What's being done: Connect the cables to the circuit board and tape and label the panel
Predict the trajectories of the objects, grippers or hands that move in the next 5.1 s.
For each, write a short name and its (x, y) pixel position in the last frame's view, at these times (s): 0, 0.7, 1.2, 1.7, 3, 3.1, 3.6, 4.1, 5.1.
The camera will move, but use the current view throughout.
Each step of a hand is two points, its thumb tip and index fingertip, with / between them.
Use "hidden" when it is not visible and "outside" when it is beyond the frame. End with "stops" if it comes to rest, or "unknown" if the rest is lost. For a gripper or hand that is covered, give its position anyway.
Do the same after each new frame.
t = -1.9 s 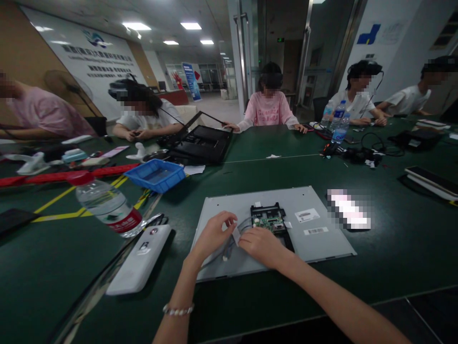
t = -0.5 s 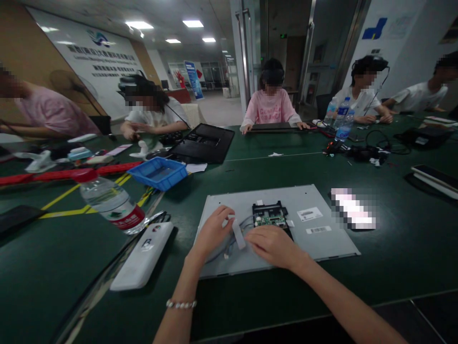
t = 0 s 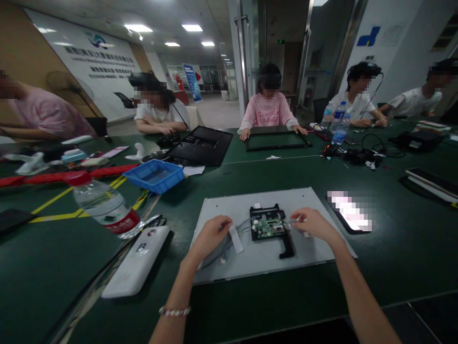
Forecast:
long white tape strip: (235, 239) (224, 228) (225, 229) hidden hidden hidden hidden hidden (221, 219)
small white tape piece: (258, 205) (258, 205) (258, 205) (259, 205) (293, 199) stops
small translucent tape piece: (288, 225) (307, 215) (315, 217) (315, 217) hidden hidden hidden hidden hidden
left hand: (230, 225)/(234, 224) (219, 219)/(223, 212) (224, 218)/(227, 209) (224, 219)/(227, 211) (228, 225)/(235, 213) (227, 225)/(235, 213) (231, 220)/(234, 209) (230, 218)/(235, 208) (265, 228)/(264, 205)
right hand: (296, 223)/(291, 219) (311, 214)/(309, 214) (265, 209)/(262, 204) (263, 204)/(261, 205) (305, 218)/(301, 215) (305, 218)/(300, 212) (308, 218)/(304, 217) (309, 213)/(305, 213) (303, 206)/(300, 204)

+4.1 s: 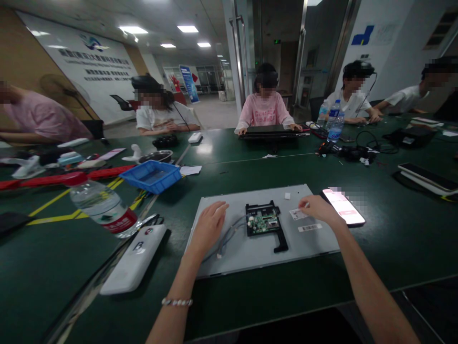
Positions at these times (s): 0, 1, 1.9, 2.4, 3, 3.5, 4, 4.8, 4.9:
left hand: (225, 215)/(230, 206) (259, 224)/(258, 202) (262, 234)/(257, 200) (262, 235)/(256, 199) unknown
right hand: (303, 209)/(299, 209) (297, 203)/(294, 201) (302, 205)/(298, 202) (291, 199)/(289, 199) (294, 196)/(291, 196) (300, 200)/(298, 200) (307, 210)/(302, 209) (292, 199)/(289, 198) (287, 199)/(283, 197)

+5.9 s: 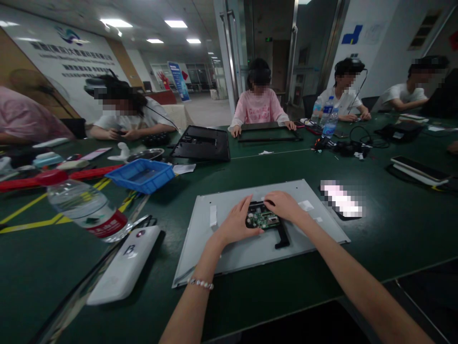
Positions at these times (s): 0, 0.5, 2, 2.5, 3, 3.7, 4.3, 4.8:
long white tape strip: (213, 215) (213, 215) (213, 215) (213, 215) (213, 215) (215, 223) (232, 231) (228, 226)
small translucent tape piece: (308, 204) hidden (281, 215) (282, 215) (285, 213) (284, 214) stops
left hand: (261, 231)/(252, 196) (261, 232)/(252, 195) (280, 233)/(284, 217) (280, 232)/(283, 220) (254, 207)/(257, 197) (214, 211)/(216, 209) (229, 220)/(229, 216) (226, 216)/(228, 212)
right hand: (266, 202)/(265, 203) (280, 196)/(277, 194) (284, 217)/(281, 214) (284, 219)/(281, 219) (289, 211)/(286, 210) (288, 213)/(284, 213) (280, 211)/(274, 207) (238, 236)/(230, 234)

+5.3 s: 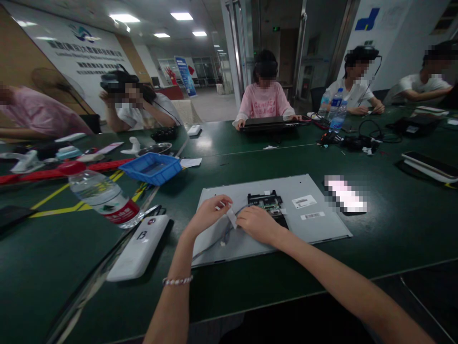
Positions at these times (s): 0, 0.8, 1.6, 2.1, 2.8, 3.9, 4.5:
long white tape strip: (232, 219) (234, 222) (236, 223) (235, 222) (238, 227) hidden hidden
small white tape piece: (267, 192) (267, 192) (267, 192) (267, 192) (267, 192) (270, 193) (288, 186)
small translucent tape piece: (284, 210) (284, 210) (285, 208) (286, 207) (306, 197) (310, 199) (310, 199)
left hand: (229, 207)/(232, 205) (234, 223)/(236, 213) (233, 209)/(234, 210) (231, 205)/(235, 202) (244, 215)/(241, 222) (227, 208)/(232, 205) (231, 206)/(235, 197)
right hand: (241, 225)/(240, 226) (241, 244)/(239, 243) (261, 228)/(255, 224) (289, 206)/(286, 205) (306, 196)/(304, 195) (268, 193)/(267, 194) (294, 187)/(287, 185)

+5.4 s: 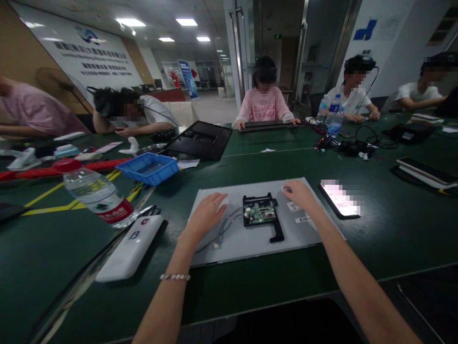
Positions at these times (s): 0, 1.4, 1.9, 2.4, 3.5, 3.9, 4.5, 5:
small white tape piece: (284, 189) (278, 188) (248, 195) stops
small translucent tape piece: (304, 203) (304, 203) (304, 203) (304, 203) (294, 201) (279, 210) (278, 210) (281, 207)
left hand: (225, 205)/(229, 195) (251, 224)/(249, 191) (252, 227)/(249, 190) (252, 226)/(248, 190) (258, 225)/(259, 191) (266, 222)/(273, 202) (273, 225)/(280, 216) (252, 202)/(258, 191)
right hand: (285, 190)/(284, 188) (279, 188)/(276, 187) (252, 196)/(250, 197) (256, 194)/(252, 193) (296, 203)/(293, 200) (284, 209)/(281, 209) (280, 214)/(278, 211) (283, 208)/(280, 205)

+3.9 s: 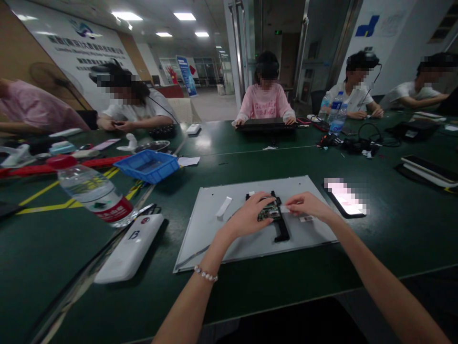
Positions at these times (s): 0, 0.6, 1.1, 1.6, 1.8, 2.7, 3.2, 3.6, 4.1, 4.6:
long white tape strip: (223, 206) (223, 206) (224, 203) (224, 200) (220, 200) (232, 219) stops
left hand: (271, 221)/(278, 200) (278, 224)/(285, 215) (257, 200)/(262, 189) (227, 201)/(231, 198) (225, 197)/(226, 198) (228, 209)/(231, 208) (230, 221)/(232, 213) stops
right hand: (288, 208)/(285, 207) (285, 212)/(282, 209) (287, 207)/(285, 203) (289, 205)/(285, 204) (290, 203)/(286, 203) (277, 207)/(268, 199) (239, 232)/(233, 231) (237, 232)/(236, 233) (237, 235)/(236, 235) (236, 237)/(235, 238)

